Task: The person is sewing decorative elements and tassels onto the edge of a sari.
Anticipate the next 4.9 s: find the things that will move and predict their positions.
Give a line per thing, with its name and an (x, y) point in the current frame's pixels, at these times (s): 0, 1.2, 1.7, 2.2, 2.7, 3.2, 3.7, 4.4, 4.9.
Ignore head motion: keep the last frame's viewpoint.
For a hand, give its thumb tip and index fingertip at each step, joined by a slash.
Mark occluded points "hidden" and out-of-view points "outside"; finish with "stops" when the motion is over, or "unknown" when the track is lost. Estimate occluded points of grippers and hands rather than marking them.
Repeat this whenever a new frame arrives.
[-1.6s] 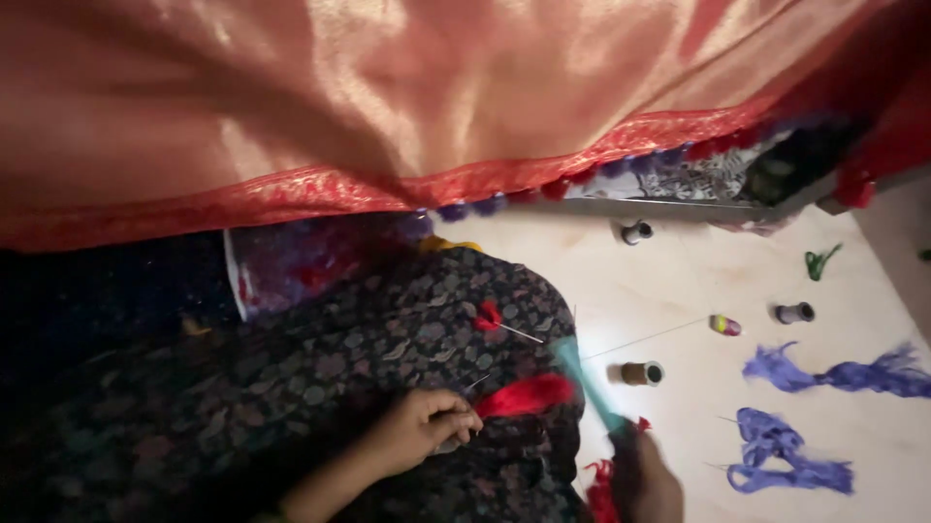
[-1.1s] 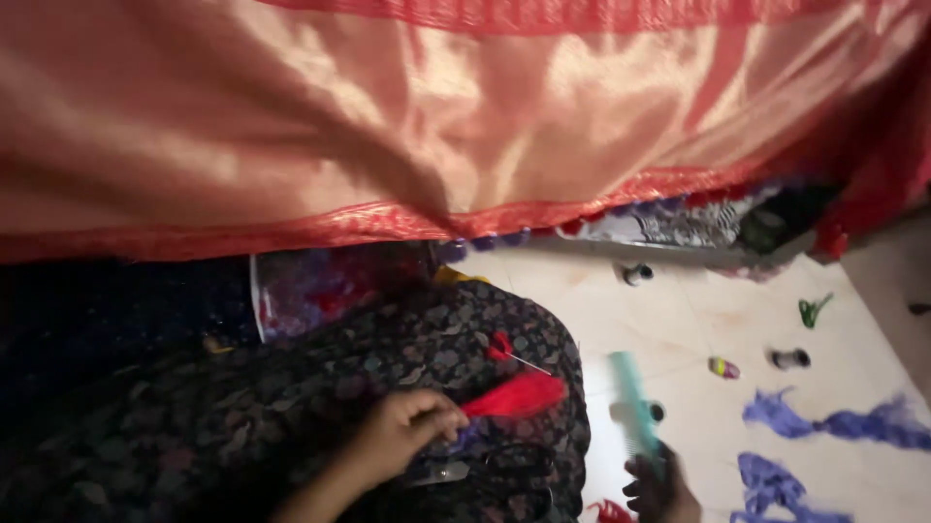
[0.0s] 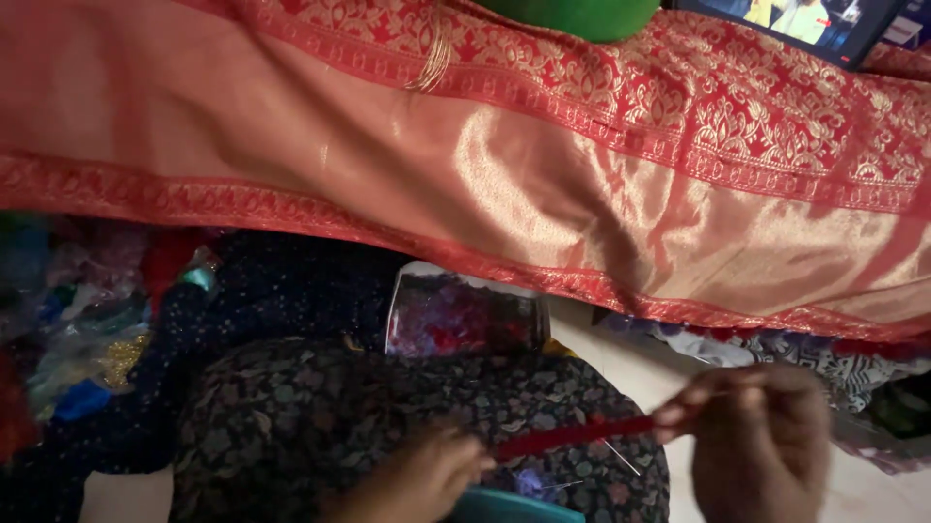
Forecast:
red silk thread bundle: (575, 434) hidden hidden hidden hidden (607, 355) (634, 362) (629, 368) (612, 361)
red and gold silk sari: (509, 182) (553, 206) (547, 198) (540, 202) (538, 196) (530, 200) (558, 196) (553, 206) (542, 192)
left hand: (486, 472)/(473, 466) (621, 365)/(630, 355) (608, 353)/(614, 350) (609, 360)/(613, 342) (607, 338)/(621, 341) (606, 331)/(620, 325) (632, 336)/(652, 348) (636, 336)/(653, 351) (628, 321)/(644, 314)
right hand: (746, 391)/(733, 378) (637, 379)/(632, 365) (610, 379)/(606, 369) (618, 382)/(611, 371) (622, 365)/(637, 361) (648, 343)/(663, 344) (704, 323)/(711, 326) (691, 351)/(713, 361) (713, 314)/(721, 317)

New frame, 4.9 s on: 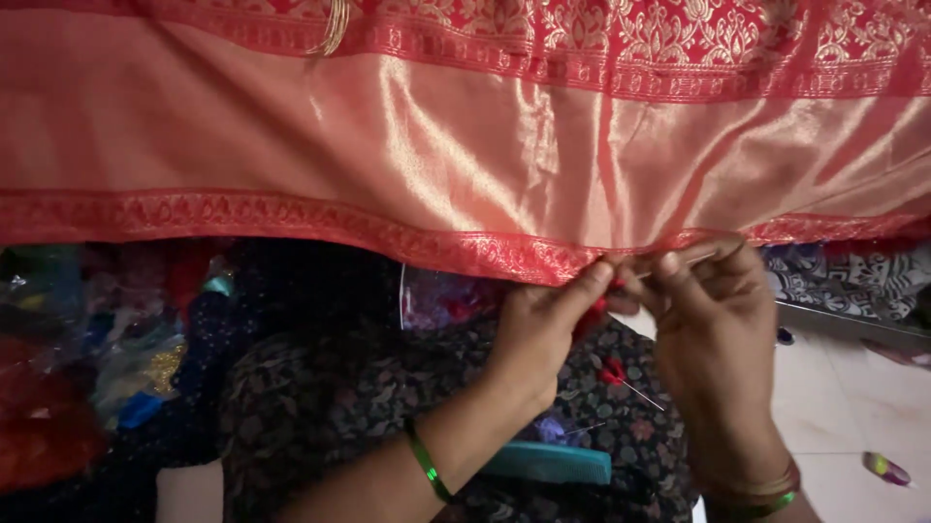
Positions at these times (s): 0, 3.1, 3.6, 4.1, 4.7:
teal plastic comb: (544, 463) (544, 463) (519, 457) (690, 368) (693, 356)
red silk thread bundle: (594, 312) (601, 288) (590, 302) (579, 316) (572, 320)
red and gold silk sari: (495, 153) (541, 150) (513, 145) (504, 142) (500, 157)
left hand: (602, 269)/(620, 259) (360, 196)/(381, 216) (599, 270)/(596, 237) (601, 273)/(604, 286) (597, 280)/(602, 293)
right hand: (688, 248)/(696, 249) (796, 352)/(768, 318) (529, 469)/(504, 430) (677, 400)/(658, 353) (633, 385)/(621, 356)

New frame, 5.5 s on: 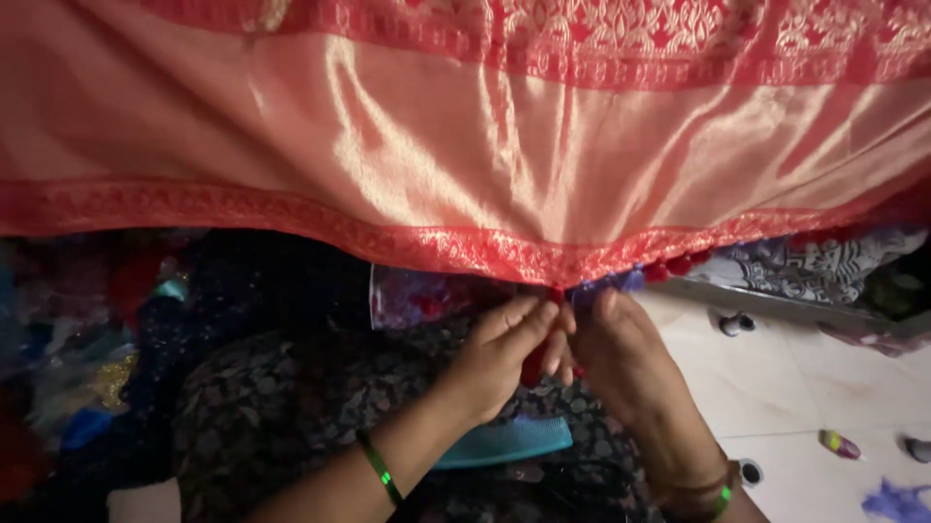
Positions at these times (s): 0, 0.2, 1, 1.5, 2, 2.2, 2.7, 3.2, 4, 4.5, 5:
red silk thread bundle: (538, 356) (540, 368) (563, 316) (554, 320) (552, 344) (576, 329) hidden hidden hidden hidden (554, 317)
red and gold silk sari: (458, 142) (487, 158) (483, 150) (462, 161) (485, 166) (479, 156) (437, 154) (479, 162) (451, 157) (466, 159) (467, 158)
left hand: (547, 313)/(568, 334) (555, 315)/(564, 307) (571, 294)/(562, 273) (560, 299)/(567, 297) (567, 297)/(571, 294) (567, 282)/(575, 270) (562, 260)/(556, 215) (571, 284)/(560, 250) (580, 286)/(576, 271) (578, 280)/(582, 275) (574, 282)/(565, 275)
right hand: (596, 300)/(561, 302) (567, 287)/(553, 301) (574, 295)/(566, 291) (583, 280)/(562, 278) (574, 313)/(551, 315) (596, 318)/(592, 322) (362, 141)/(350, 101) (535, 154)/(534, 161) (342, 73)/(313, 43) (391, 19)/outside (457, 43)/(436, 16)

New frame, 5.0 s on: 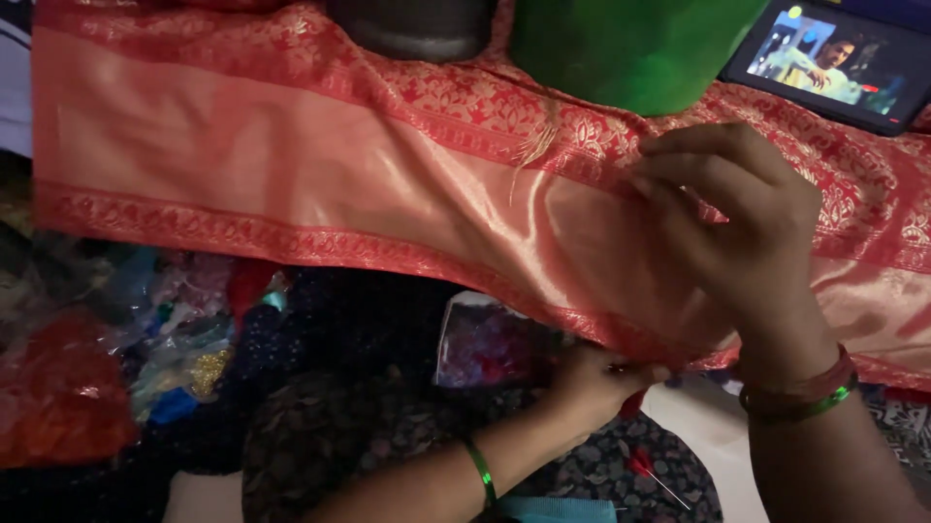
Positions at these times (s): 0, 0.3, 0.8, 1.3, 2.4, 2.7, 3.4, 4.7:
red silk thread bundle: (633, 402) (632, 400) (632, 396) (627, 402) hidden hidden hidden (608, 420)
red and gold silk sari: (582, 244) (560, 238) (555, 242) (581, 245) (585, 243) (587, 243) (590, 238) (593, 231)
left hand: (663, 375)/(652, 366) (665, 372)/(661, 352) (664, 373)/(657, 363) (654, 369)/(641, 387) (654, 371)/(666, 385) (653, 374)/(664, 386) (649, 368)/(658, 377) (648, 396)/(657, 384)
right hand: (653, 185)/(648, 168) (569, 199)/(557, 171) (554, 225)/(532, 208) (629, 303)/(617, 306) (746, 447)/(735, 439) (643, 439)/(661, 423) (656, 441)/(670, 411) (693, 380)/(678, 352)

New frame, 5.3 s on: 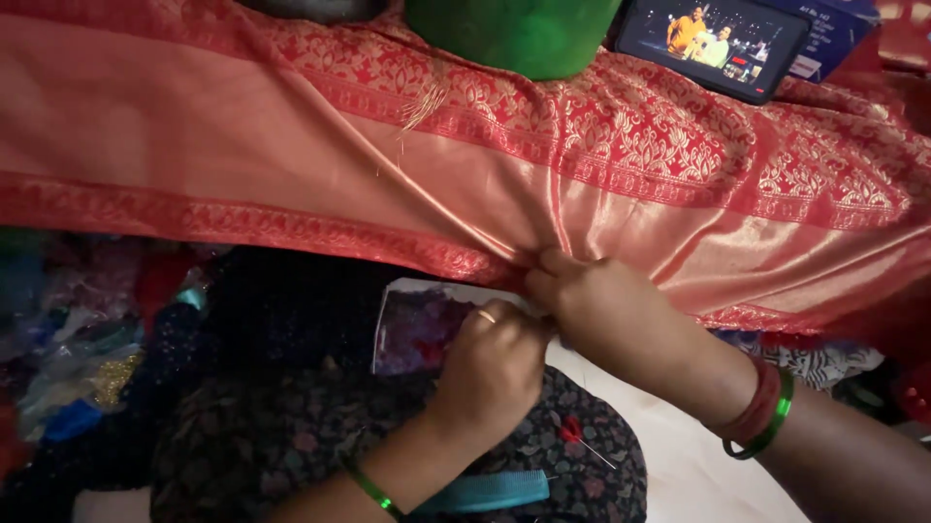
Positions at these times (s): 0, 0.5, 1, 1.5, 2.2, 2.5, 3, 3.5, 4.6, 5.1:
red silk thread bundle: (534, 392) (540, 391) hidden hidden (560, 346) (526, 383) (538, 367) (549, 351) (560, 371) (556, 376)
left hand: (540, 342)/(551, 330) (557, 355)/(564, 352) (549, 353)/(549, 349) (546, 346)/(542, 331) (548, 354)/(551, 346) (547, 349)/(539, 341) (560, 349)/(557, 344) (554, 358)/(540, 353) (554, 346)/(560, 348) (546, 348)/(538, 342)
right hand: (552, 316)/(541, 300) (569, 371)/(571, 343) (603, 367)/(574, 343) (568, 334)/(544, 308) (617, 393)/(590, 375) (570, 343)/(526, 315) (581, 348)/(585, 332) (569, 343)/(561, 346) (569, 347)/(566, 351) (564, 344)/(565, 343)

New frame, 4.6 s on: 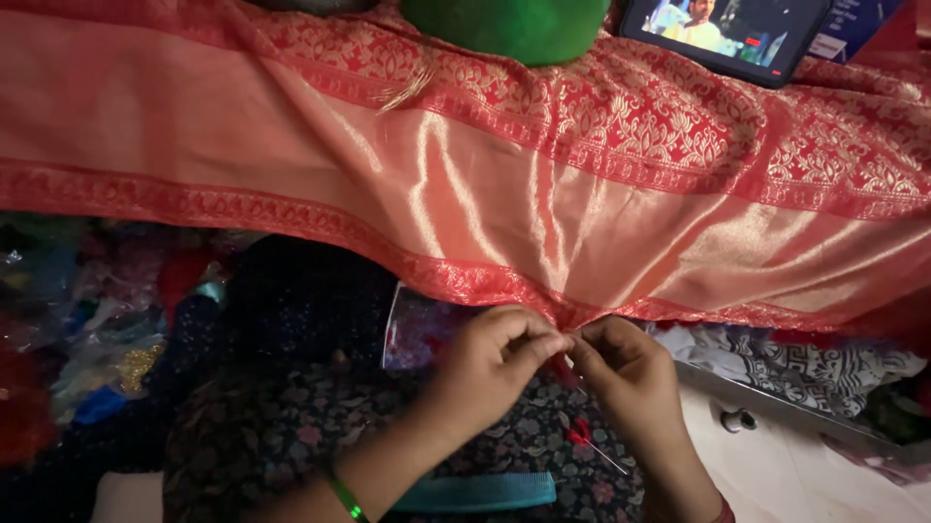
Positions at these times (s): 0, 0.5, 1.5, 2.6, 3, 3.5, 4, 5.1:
red silk thread bundle: (561, 366) (558, 370) (550, 378) (557, 346) (570, 387) (562, 365) (557, 351) (544, 388)
thin gold thread strand: (573, 370) (568, 361) hidden (584, 341) (595, 349) (583, 349) (569, 341) (560, 326)
left hand: (553, 340)/(560, 341) (547, 341)/(540, 335) (559, 355)/(552, 357) (564, 378)/(563, 368) (570, 367)/(580, 344) (558, 348)/(561, 338) (544, 322)/(542, 320) (554, 345)/(553, 341)
right hand: (573, 342)/(571, 346) (569, 339)/(570, 338) (578, 364)/(569, 327) (602, 333)/(616, 327) (590, 358)/(589, 355) (595, 366)/(596, 361) (609, 366)/(584, 343) (577, 352)/(569, 330)

